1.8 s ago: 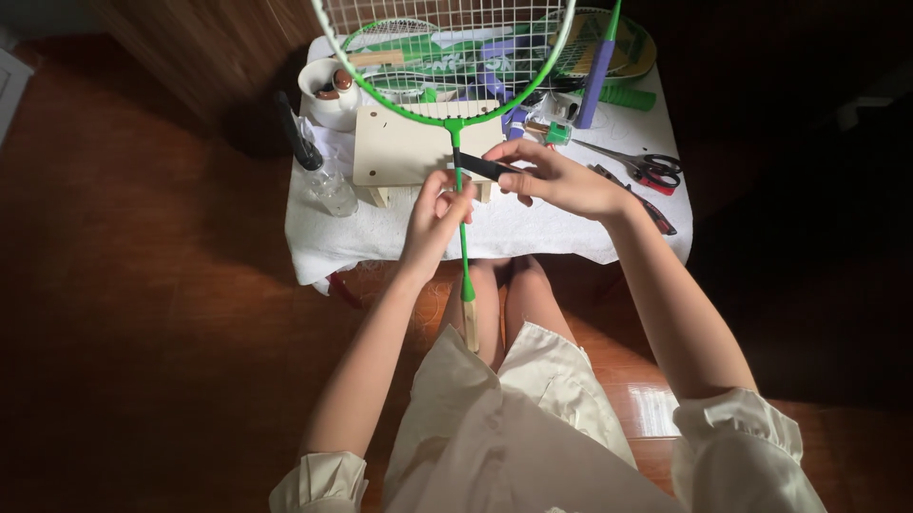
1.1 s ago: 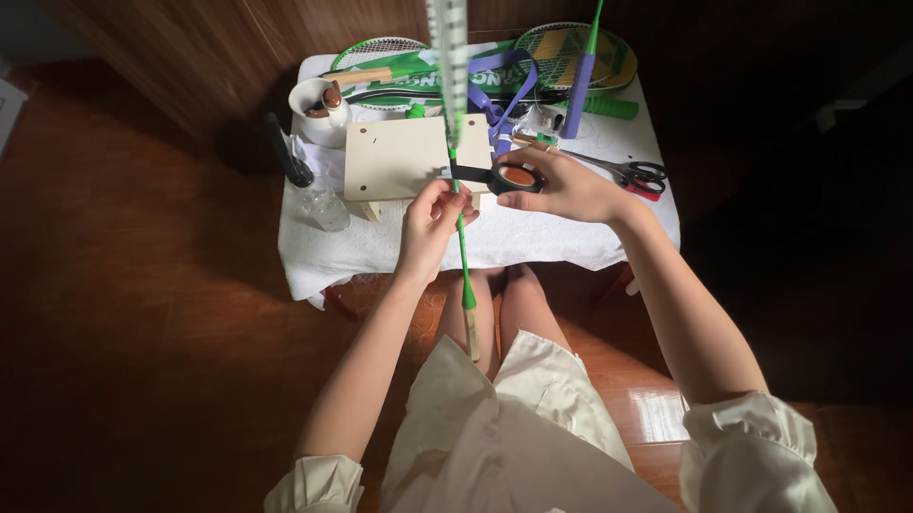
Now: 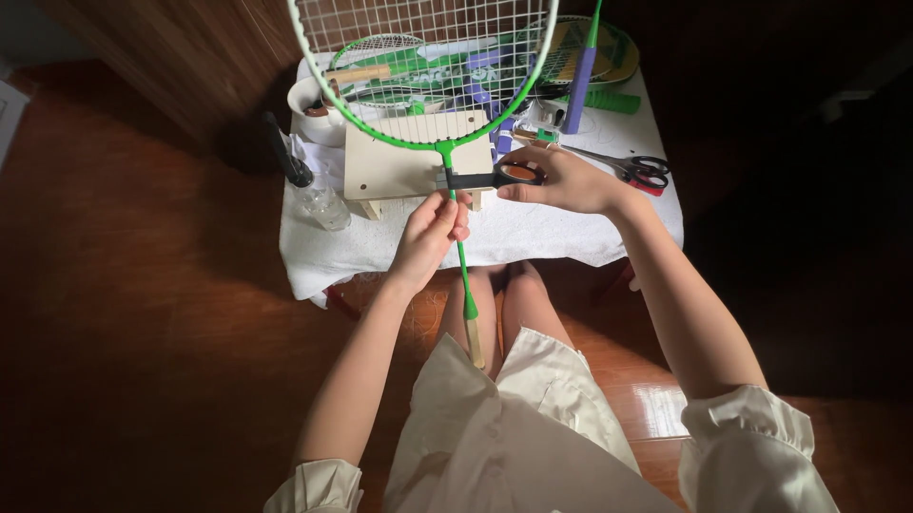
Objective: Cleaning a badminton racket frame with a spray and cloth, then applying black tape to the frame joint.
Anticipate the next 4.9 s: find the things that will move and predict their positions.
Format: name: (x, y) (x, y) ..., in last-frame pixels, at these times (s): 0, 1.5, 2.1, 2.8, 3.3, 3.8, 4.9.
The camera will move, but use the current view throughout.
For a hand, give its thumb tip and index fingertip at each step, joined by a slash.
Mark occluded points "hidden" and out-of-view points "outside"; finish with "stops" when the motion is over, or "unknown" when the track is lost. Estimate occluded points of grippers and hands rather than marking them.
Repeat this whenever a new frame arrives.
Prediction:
roll of black tape: (519, 175) (506, 182) (505, 182) (515, 208) (516, 203) (512, 182) (514, 184)
left hand: (454, 202)/(467, 204) (457, 208)/(461, 210) (455, 211)/(456, 211) (454, 219)/(461, 216) (448, 220)/(458, 222) (451, 197)/(456, 197) (471, 209)/(464, 199)
right hand: (502, 199)/(512, 160) (491, 200)/(498, 168) (490, 201)/(498, 168) (497, 238)/(487, 190) (498, 229)/(499, 190) (491, 203)/(492, 170) (494, 199)/(503, 172)

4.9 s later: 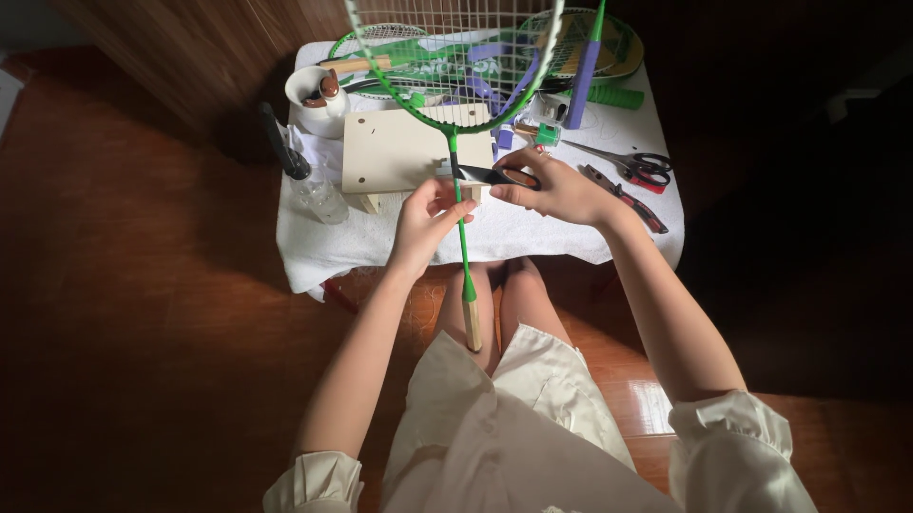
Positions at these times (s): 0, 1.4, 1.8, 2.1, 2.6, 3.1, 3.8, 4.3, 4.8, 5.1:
green and white badminton racket: (452, 140) (472, 157) (476, 161) (463, 156) (457, 153) (471, 172) (490, 271) (465, 180) (515, 129) (521, 131)
roll of black tape: (515, 180) (523, 198) (528, 198) (515, 194) (512, 197) (535, 221) (518, 285) (529, 238) (568, 223) (570, 222)
left hand: (472, 204)/(465, 194) (481, 217)/(479, 213) (482, 221)/(478, 219) (469, 223)/(474, 221) (462, 221)/(472, 219) (467, 230)/(487, 237) (476, 334)/(476, 340) (466, 252)/(468, 259) (482, 202)/(476, 206) (487, 206)/(479, 213)
right hand: (495, 194)/(504, 167) (509, 211)/(496, 191) (516, 219)/(505, 188) (502, 209)/(491, 184) (501, 202)/(487, 179) (526, 217)/(526, 230) (518, 294)/(515, 290) (525, 274)/(526, 240) (552, 244)/(570, 232) (562, 233)/(567, 232)

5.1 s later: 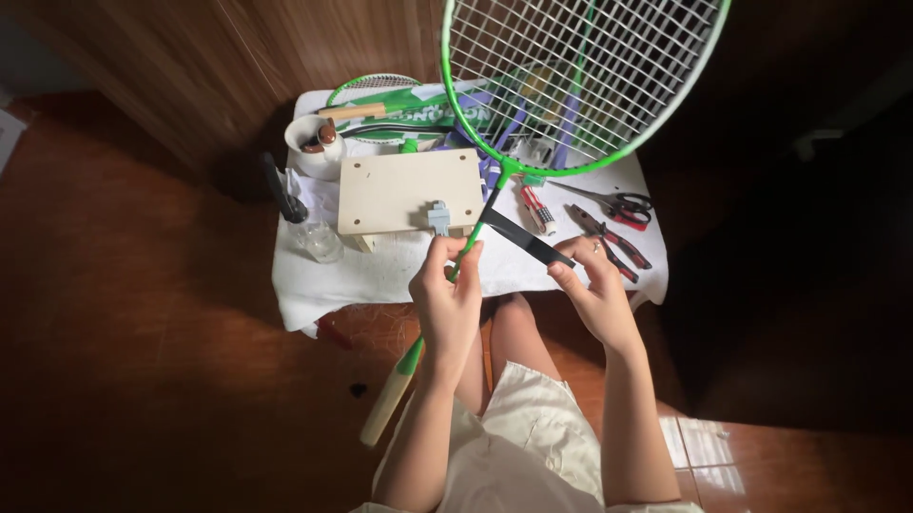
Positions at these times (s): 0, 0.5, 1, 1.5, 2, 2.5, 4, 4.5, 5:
green and white badminton racket: (505, 175) (500, 173) (509, 172) (509, 170) (507, 178) (509, 182) (494, 206) (489, 208) (497, 209)
roll of black tape: (556, 258) (554, 252) (580, 250) (588, 249) (584, 252) (598, 249) (554, 256) (548, 258) (547, 258)
left hand: (475, 245)/(468, 252) (502, 238)/(502, 232) (494, 235)/(495, 218) (506, 239)/(518, 227) (516, 235)/(515, 239) (527, 262)/(524, 244) (487, 269)/(508, 281) (488, 271)/(503, 285) (498, 274)/(508, 279)
right hand: (549, 269)/(554, 267) (549, 263)/(552, 264) (566, 263)/(578, 254) (578, 258)/(586, 254) (575, 259)/(584, 258) (584, 254)/(594, 249) (549, 271)/(559, 253) (542, 272)/(550, 259) (541, 271)/(550, 260)

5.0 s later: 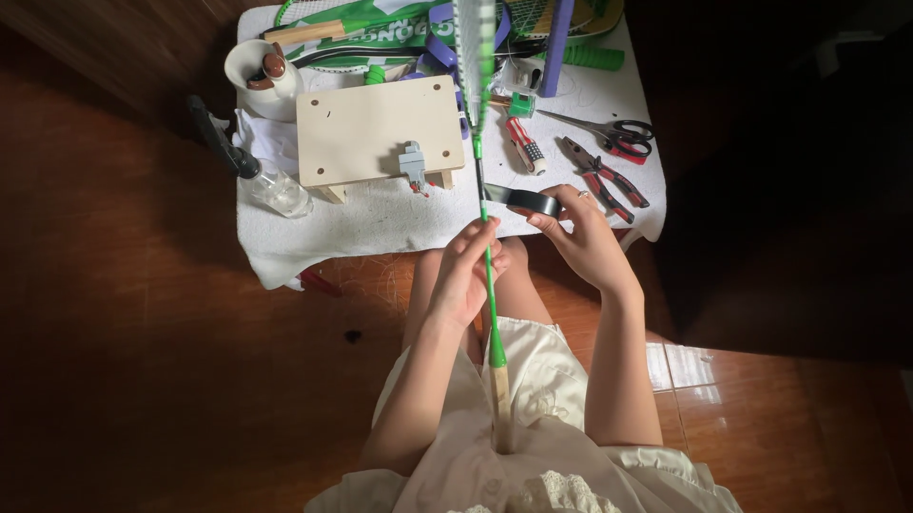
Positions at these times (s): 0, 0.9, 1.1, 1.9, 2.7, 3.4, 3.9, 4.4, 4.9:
green and white badminton racket: (478, 147) (475, 145) (478, 140) (467, 91) (447, 91) (447, 93) (457, 104) (442, 156) (452, 133)
roll of black tape: (535, 202) (523, 198) (519, 196) (535, 160) (527, 162) (527, 162) (533, 170) (525, 202) (531, 193)
left hand: (481, 223)/(492, 227) (472, 217)/(494, 215) (480, 213)/(493, 210) (459, 172)/(474, 191) (462, 175)/(465, 168) (453, 174)/(468, 176) (450, 181)/(473, 192) (462, 224)/(460, 235) (472, 251)/(481, 256)
right hand: (528, 217)/(538, 203) (518, 217)/(530, 203) (514, 213)/(527, 194) (523, 179)/(538, 146) (523, 187)/(527, 158) (528, 185)/(536, 154) (530, 195)/(539, 167) (524, 224)/(528, 193) (532, 218)/(535, 186)

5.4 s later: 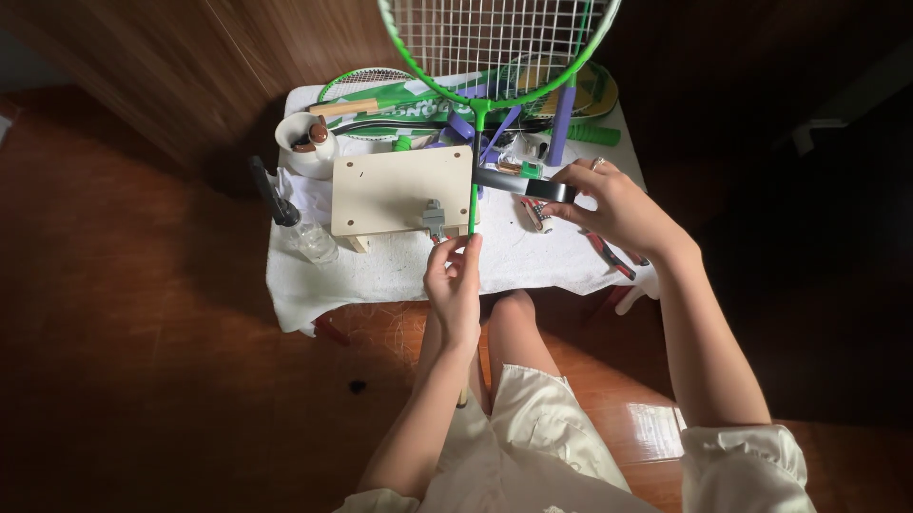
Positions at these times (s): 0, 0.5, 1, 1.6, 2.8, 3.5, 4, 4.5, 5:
green and white badminton racket: (479, 118) (475, 114) (461, 113) (449, 125) (452, 129) (466, 133) (456, 138) (461, 140) (466, 142)
roll of black tape: (551, 191) (542, 188) (530, 190) (542, 199) (533, 210) (533, 215) (523, 221) stops
left hand: (476, 242)/(476, 239) (469, 240)/(480, 244) (468, 242)/(487, 256) (464, 246)/(467, 243) (448, 240)/(469, 250) (463, 244)/(476, 250) (461, 238)/(476, 246) (457, 236)/(477, 252) (467, 233)/(485, 240)
right hand: (550, 216)/(558, 187) (543, 214)/(549, 184) (527, 214)/(539, 188) (539, 223)/(545, 200) (531, 235)/(543, 204) (532, 240)/(537, 206) (520, 245)/(526, 211) (518, 247)/(524, 213) (520, 250)/(525, 221)

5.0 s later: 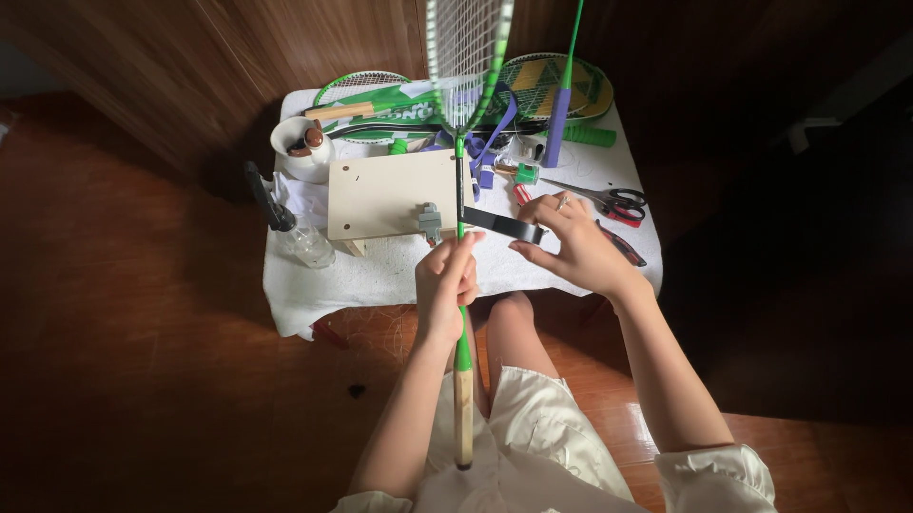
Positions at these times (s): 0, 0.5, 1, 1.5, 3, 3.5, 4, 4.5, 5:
green and white badminton racket: (459, 145) (442, 144) (437, 150) (436, 144) (448, 138) (456, 135) (447, 138) stops
roll of black tape: (519, 229) (521, 236) (540, 239) (528, 234) (523, 235) (524, 232) (523, 236) (518, 234) (508, 234)
left hand: (461, 236)/(480, 243) (462, 237)/(456, 252) (459, 239)/(461, 252) (441, 234)/(463, 252) (450, 234)/(470, 248) (468, 237)/(483, 241) (467, 242)/(458, 247) (461, 242)/(461, 246) (456, 242)/(474, 253)
right hand: (515, 252)/(519, 223) (521, 272)/(525, 242) (533, 267)/(547, 236) (523, 261)/(532, 229) (521, 264)/(523, 234) (523, 262)/(527, 232) (522, 267)/(525, 237) (518, 265)/(521, 236) (510, 268)/(512, 236)

